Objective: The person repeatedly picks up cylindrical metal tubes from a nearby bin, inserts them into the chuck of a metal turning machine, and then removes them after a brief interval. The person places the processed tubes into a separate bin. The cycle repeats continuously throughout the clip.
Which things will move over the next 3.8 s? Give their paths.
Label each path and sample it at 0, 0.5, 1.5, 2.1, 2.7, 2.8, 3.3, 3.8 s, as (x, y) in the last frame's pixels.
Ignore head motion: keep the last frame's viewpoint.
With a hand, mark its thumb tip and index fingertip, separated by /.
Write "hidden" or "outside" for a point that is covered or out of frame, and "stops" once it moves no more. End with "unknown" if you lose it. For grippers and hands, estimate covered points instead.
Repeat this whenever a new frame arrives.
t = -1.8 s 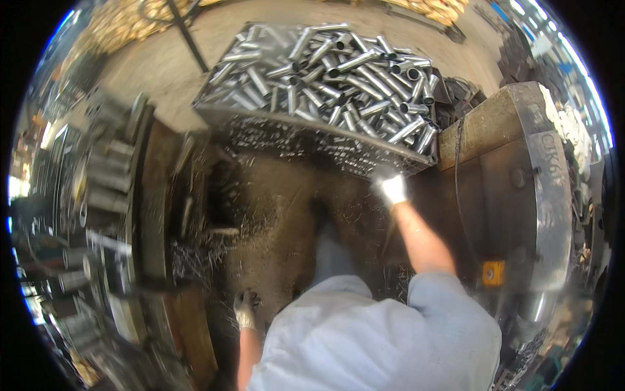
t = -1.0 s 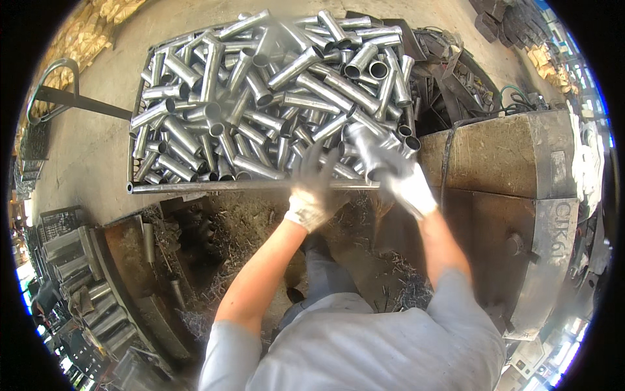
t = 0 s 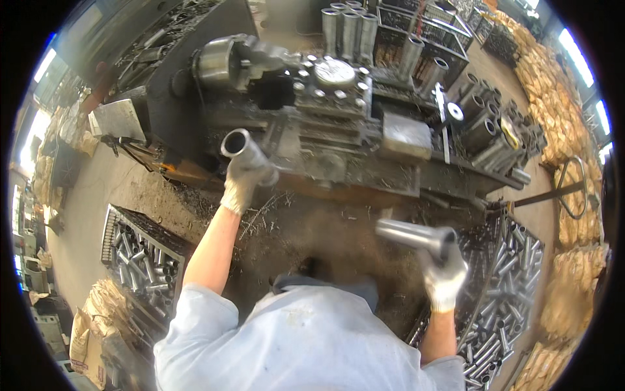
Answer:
flared steel tube: (249, 156) (279, 120) stops
flared steel tube: (417, 238) (324, 127) (317, 129) (317, 129) (317, 129) (317, 129) (215, 170) (211, 151)
flared steel tube: (288, 61) (288, 61) (315, 50) (255, 156) (360, 168) (352, 162) (324, 145) (324, 145)
steel split sleeve half: hidden hidden (327, 49) (265, 168) (274, 150) (273, 153) (274, 154) (260, 151)
steel split sleeve half: hidden hidden hidden hidden (267, 187) (290, 193) (256, 181) (225, 170)
left hand: (271, 170)/(266, 159) (284, 127)/(277, 104) (239, 60)/(229, 42) (260, 151)/(268, 152) (257, 157)/(279, 169) (282, 160)/(304, 172) (243, 187)/(256, 179) (219, 143)/(241, 144)
right hand: (425, 248)/(436, 252) (339, 146)/(342, 130) (345, 60)/(344, 46) (275, 192)/(292, 178) (342, 185)/(347, 165) (349, 181)/(351, 163) (319, 191)/(327, 179) (256, 152)/(268, 154)

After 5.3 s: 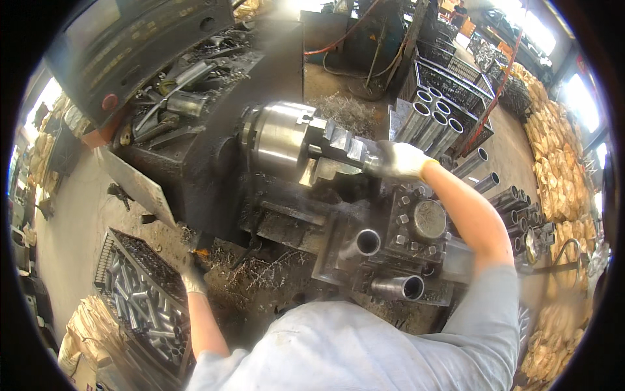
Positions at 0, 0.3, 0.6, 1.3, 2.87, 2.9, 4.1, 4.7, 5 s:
left hand: (185, 250)/(192, 257) (164, 217)/(151, 211) (166, 101)/(149, 82) (266, 302)/(263, 295) outside outside unknown
right hand: (375, 169)/(378, 146) (472, 229)/(478, 215) (461, 293)/(466, 285) (396, 303)/(420, 272) outside outside outside unknown

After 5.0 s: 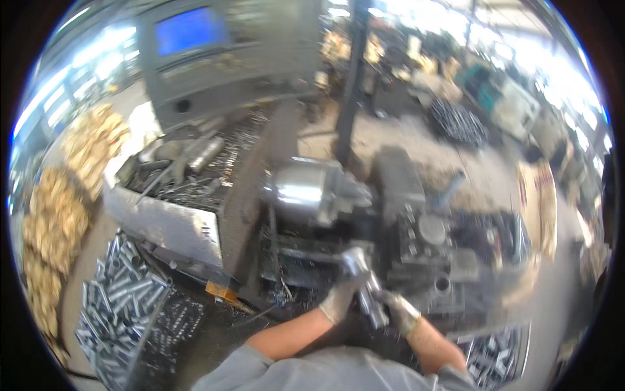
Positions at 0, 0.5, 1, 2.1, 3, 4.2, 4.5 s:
flared steel tube: (436, 290) (436, 290) (436, 290) (368, 249) (375, 203) stops
flared steel tube: (364, 287) (407, 352) hidden hidden hidden hidden hidden
steel split sleeve half: (406, 231) (374, 292) (374, 292) (377, 259) hidden hidden hidden
steel split sleeve half: hidden (334, 299) (353, 314) (361, 265) hidden hidden hidden
left hand: (365, 277)/(367, 270) (338, 280)/(345, 283) (346, 288)/(368, 300) (353, 265)/(357, 265) (219, 303)/(231, 301) (268, 116)/(257, 84) (324, 267)/(319, 262)
right hand: (374, 303)/(367, 297) (412, 375)/(415, 367) (450, 337)/(460, 326) (364, 277)/(367, 252) (387, 222)/(389, 212) (389, 305)/(383, 295) (371, 320)/(364, 309)

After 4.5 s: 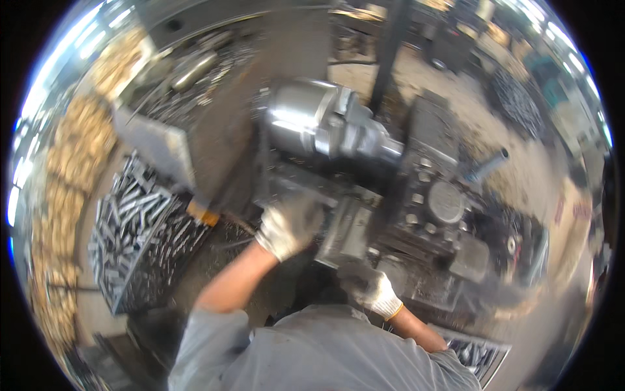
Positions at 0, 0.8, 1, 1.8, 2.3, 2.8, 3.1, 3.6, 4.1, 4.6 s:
left hand: (310, 209)/(306, 201) outside outside outside unknown
right hand: (345, 285)/(342, 269) outside outside unknown

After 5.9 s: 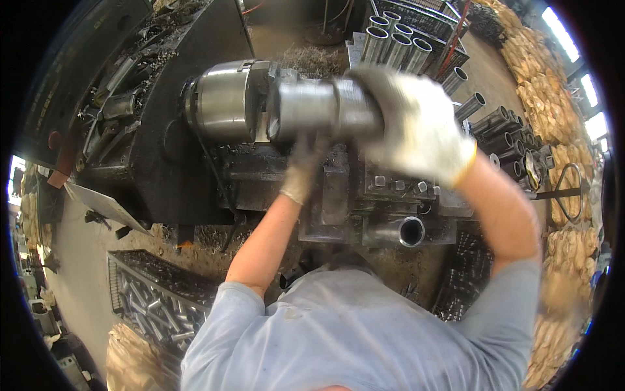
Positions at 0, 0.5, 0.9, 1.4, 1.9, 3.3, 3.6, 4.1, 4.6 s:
flared steel tube: (395, 233) (395, 233) (395, 233) (395, 233) (395, 233) outside outside outside outside
left hand: (323, 139)/(321, 131) (201, 250)/(209, 247) (173, 253)/(182, 258) (105, 173)/(85, 159) (199, 212)/(187, 201) (361, 389)/(361, 386) (415, 385)/(420, 377) outside outside/(379, 389)
right hand: (366, 137)/(356, 85) (347, 122)/(342, 101) (338, 121)/(337, 101) (462, 176)/(466, 160) (432, 237)/(440, 210) outside outside outside outside

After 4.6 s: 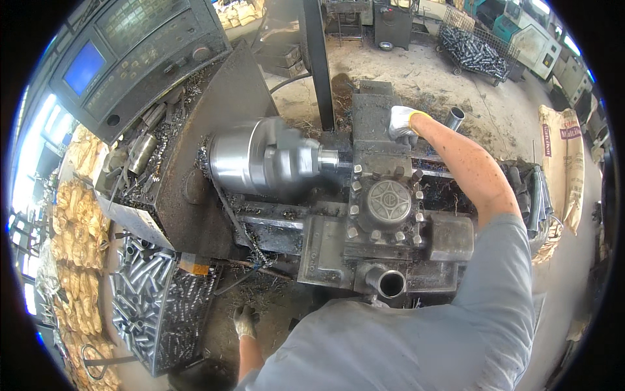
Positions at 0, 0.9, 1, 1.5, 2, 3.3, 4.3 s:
flared steel tube: (385, 281) (385, 281) (385, 281) (385, 281) (385, 281) (382, 269) (297, 140)
flared steel tube: (328, 159) (328, 159) (328, 159) (322, 159) (298, 187) hidden hidden
steel split sleeve half: hidden hidden hidden hidden (338, 191) (331, 263) (316, 135)
steel split sleeve half: hidden hidden hidden hidden hidden (301, 287) (321, 151)
left hand: (248, 301)/(248, 301) (248, 175)/(233, 151) (252, 161)/(238, 138) (263, 164)/(255, 127) (301, 184)/(287, 139) (296, 257)/(319, 267) (291, 131)/(278, 114)
right hand: (381, 143)/(380, 143) (353, 171)/(352, 169) (370, 171)/(369, 168) (344, 169)/(345, 165) (351, 210)/(363, 166) (364, 281)/(386, 256) (332, 162)/(333, 125)

